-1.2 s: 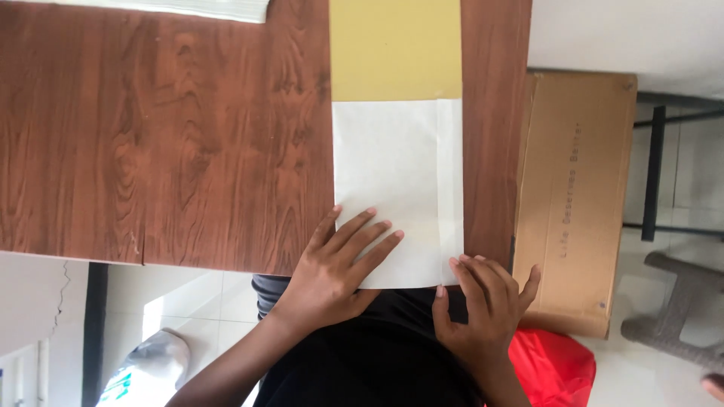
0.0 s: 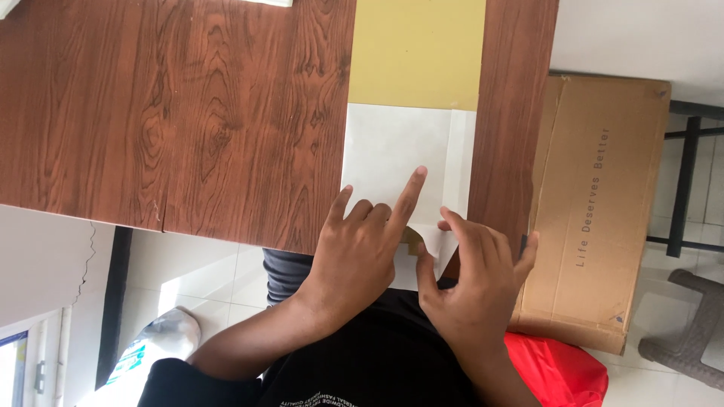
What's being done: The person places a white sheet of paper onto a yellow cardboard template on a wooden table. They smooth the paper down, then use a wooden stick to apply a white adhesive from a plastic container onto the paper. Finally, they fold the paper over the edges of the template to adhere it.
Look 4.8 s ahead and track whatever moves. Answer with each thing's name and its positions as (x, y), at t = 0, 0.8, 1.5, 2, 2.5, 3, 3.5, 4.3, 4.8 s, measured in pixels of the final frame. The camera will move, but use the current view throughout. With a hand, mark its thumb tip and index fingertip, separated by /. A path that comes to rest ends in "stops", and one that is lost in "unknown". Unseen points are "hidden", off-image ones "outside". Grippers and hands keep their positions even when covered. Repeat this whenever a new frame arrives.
white folded paper sleeve: (407, 194) (405, 186) (395, 200) (399, 200) (400, 197) (401, 193) (404, 191) (404, 180) (401, 160)
yellow cardboard template: (417, 47) (417, 47) (417, 47) (417, 47) (417, 47) (417, 47) (417, 47) (401, 53) (391, 55)
left hand: (371, 232)/(421, 173) (382, 219)/(402, 196) (391, 219)/(388, 219) (396, 195)/(385, 205) (368, 223)/(389, 209) (373, 216)/(396, 177) (376, 217)/(399, 176) (394, 223)/(399, 161) (382, 232)/(384, 190)
right hand: (429, 247)/(442, 216) (422, 237)/(426, 201) (418, 236)/(420, 238) (420, 218)/(426, 227) (419, 211)/(424, 214) (423, 199)/(408, 188) (417, 218)/(415, 192) (411, 263)/(414, 222) (409, 249)/(412, 204)

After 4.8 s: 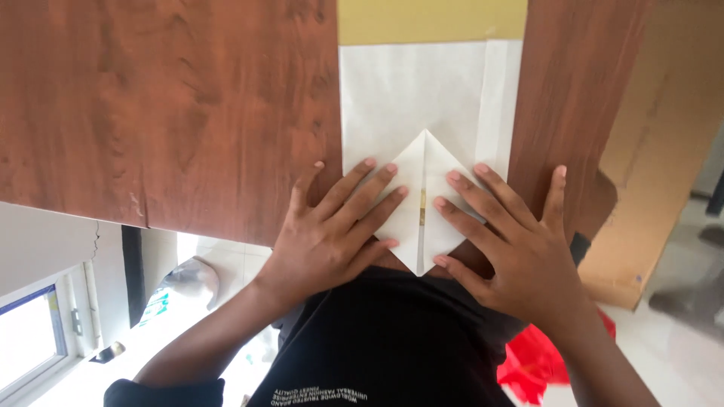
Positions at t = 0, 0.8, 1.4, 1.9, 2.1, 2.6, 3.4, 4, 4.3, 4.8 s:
white folded paper sleeve: (427, 145) (425, 138) (421, 150) (413, 139) stops
yellow cardboard template: (431, 19) outside outside outside stops
wooden glue brush: hidden hidden hidden outside outside outside (579, 199) (573, 205) (571, 213) (581, 226)
left hand: (400, 239)/(404, 188) (423, 259)/(404, 173) (393, 202)/(425, 129) (380, 185)/(419, 119) (379, 183)/(416, 119) (372, 194)/(417, 117) (373, 202)/(423, 112) stops
right hand: (432, 255)/(438, 203) (418, 260)/(438, 192) (419, 263)/(435, 201) outside outside outside (716, 231)/(666, 216) (676, 233)/(636, 226) (652, 230)/(617, 229) (659, 240)/(632, 241)

